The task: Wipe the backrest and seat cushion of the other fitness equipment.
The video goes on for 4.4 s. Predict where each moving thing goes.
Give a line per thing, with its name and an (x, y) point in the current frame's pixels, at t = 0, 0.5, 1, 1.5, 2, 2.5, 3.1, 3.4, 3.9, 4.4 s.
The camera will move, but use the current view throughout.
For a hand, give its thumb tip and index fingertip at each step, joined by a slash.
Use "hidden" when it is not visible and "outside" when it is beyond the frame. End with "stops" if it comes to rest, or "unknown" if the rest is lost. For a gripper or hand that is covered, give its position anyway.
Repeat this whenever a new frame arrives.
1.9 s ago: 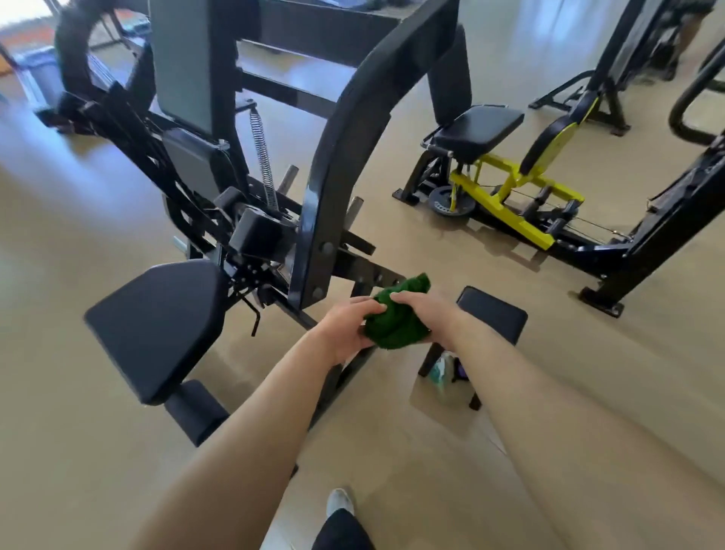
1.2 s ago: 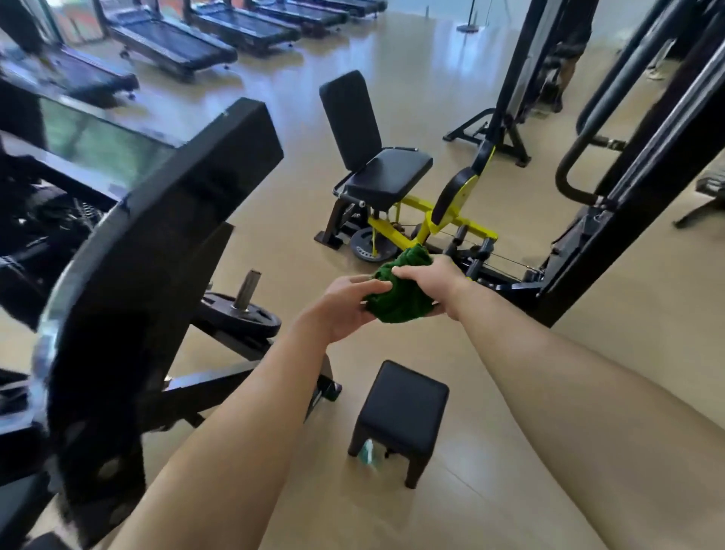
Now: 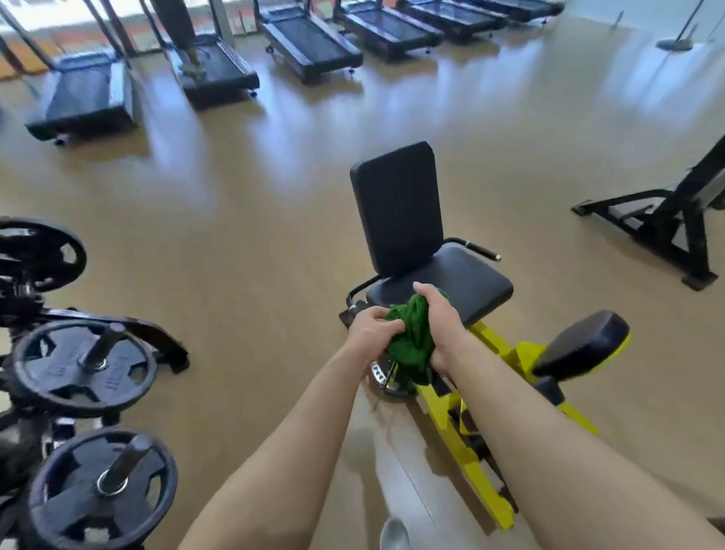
green towel: (411, 337) (402, 231) (376, 127) (401, 138) (447, 146) (433, 158) (398, 158) (377, 176) (424, 171) (382, 198)
left hand: (407, 329)/(403, 321) (390, 217)/(383, 219) (341, 168)/(344, 166) (351, 163)/(358, 158) (385, 203)/(393, 204) (395, 208)/(402, 210) (354, 164)/(358, 163) (352, 165)/(357, 164) (383, 199)/(383, 192) (374, 208)/(377, 210)
right hand: (407, 282)/(400, 302) (399, 207)/(388, 218) (371, 133)/(372, 121) (404, 141)/(404, 138) (448, 150)/(449, 143) (429, 162)/(440, 155) (399, 165)/(399, 148) (373, 183)/(369, 168) (424, 184)/(426, 164) (388, 204)/(379, 192)

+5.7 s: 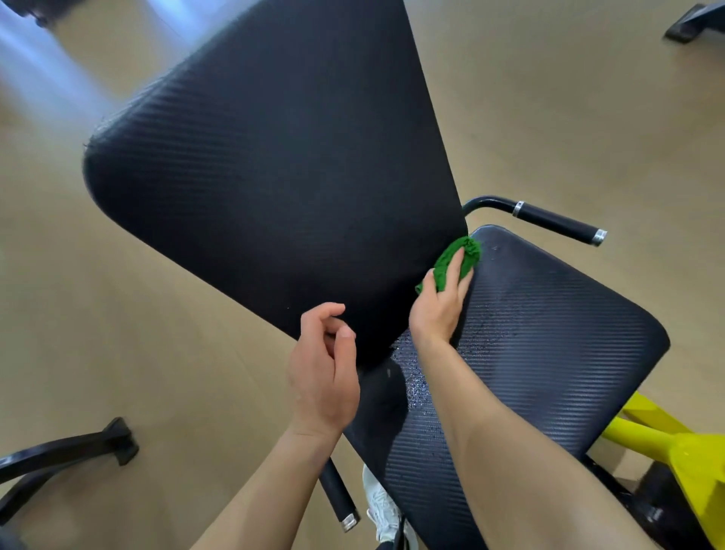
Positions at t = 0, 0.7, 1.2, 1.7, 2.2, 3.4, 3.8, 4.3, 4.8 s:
green towel: (453, 263) (375, 288) (282, 291) (303, 331) (265, 101) (443, 90) (471, 237) (466, 264) (467, 258)
left hand: (341, 327)/(343, 308) (234, 359)/(254, 357) (159, 340)/(158, 317) (270, 343)/(278, 353) (212, 193)/(242, 153) (431, 118)/(455, 73) (434, 271)/(444, 257) (455, 301)/(465, 293) (468, 274)/(475, 276)
right hand: (435, 268)/(466, 246) (343, 318)/(373, 273) (233, 314)/(283, 265) (277, 384)/(282, 333) (215, 152)/(233, 74) (436, 109)/(443, 110) (464, 197)/(462, 221) (472, 224)/(451, 221) (470, 258)/(459, 257)

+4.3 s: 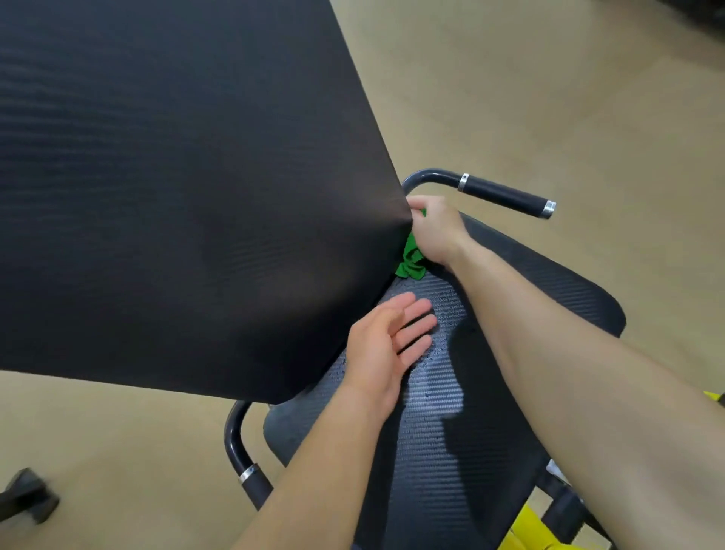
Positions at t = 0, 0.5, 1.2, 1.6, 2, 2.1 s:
green towel: (412, 256) (413, 251) (394, 299) (365, 330) (309, 402) (296, 420)
left hand: (404, 309)/(414, 295) (415, 272)/(423, 270) (407, 326)/(396, 313) (349, 363)/(355, 356) (306, 431)/(309, 416) (276, 440)/(286, 438)
right hand: (415, 210)/(390, 207) (416, 250)/(404, 250) (415, 288)/(396, 291) (374, 335)/(375, 309) (327, 402)/(316, 390) (314, 423)/(301, 410)

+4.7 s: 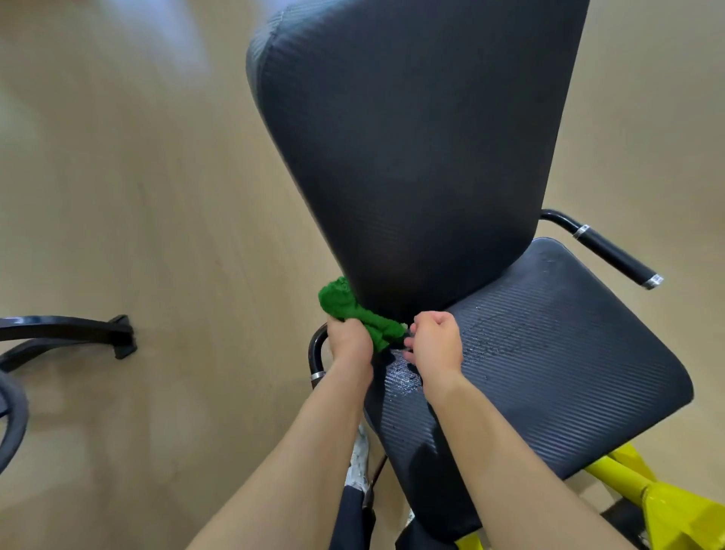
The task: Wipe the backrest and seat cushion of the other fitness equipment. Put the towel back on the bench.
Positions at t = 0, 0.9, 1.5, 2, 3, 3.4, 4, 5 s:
green towel: (358, 311) outside (574, 221) (536, 296) outside outside hidden hidden
left hand: (353, 326)/(355, 305) (539, 145)/(583, 130) (528, 268)/(553, 266) (434, 321)/(456, 324) (267, 528)/(276, 496) outside unknown
right hand: (419, 320)/(413, 317) outside (566, 210)/(576, 217) (496, 300)/(509, 284) outside/(276, 507) outside unknown

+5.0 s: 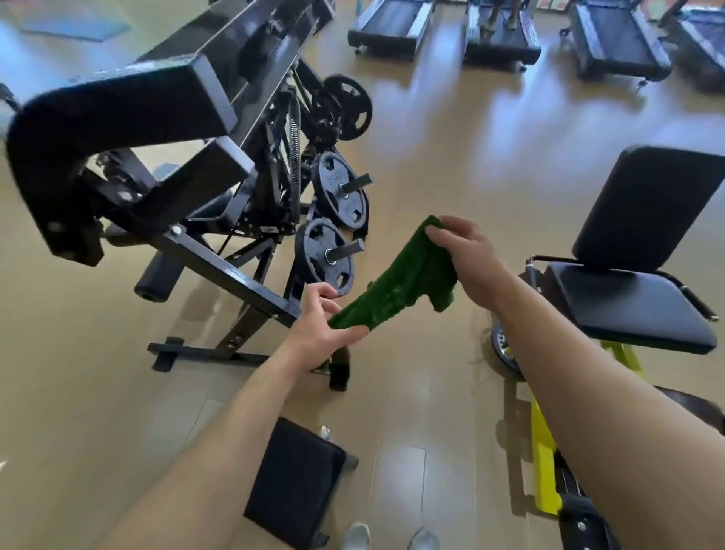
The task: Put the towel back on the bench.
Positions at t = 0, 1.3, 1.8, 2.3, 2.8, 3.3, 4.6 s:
green towel: (406, 279) (208, 471) (268, 436) (271, 499) (276, 496) (305, 499) (288, 480)
left hand: (369, 329)/(340, 300) (177, 442)/(184, 424) (213, 463)/(214, 462) (240, 497)/(240, 494) (250, 487)/(241, 486) (284, 523)/(276, 521) (266, 492)/(258, 491)
right hand: (426, 231)/(419, 235) (262, 401)/(259, 421) (278, 462)/(293, 476) (289, 481)/(297, 487) (309, 498)/(316, 493) (294, 517)/(309, 520) (298, 500)/(299, 498)

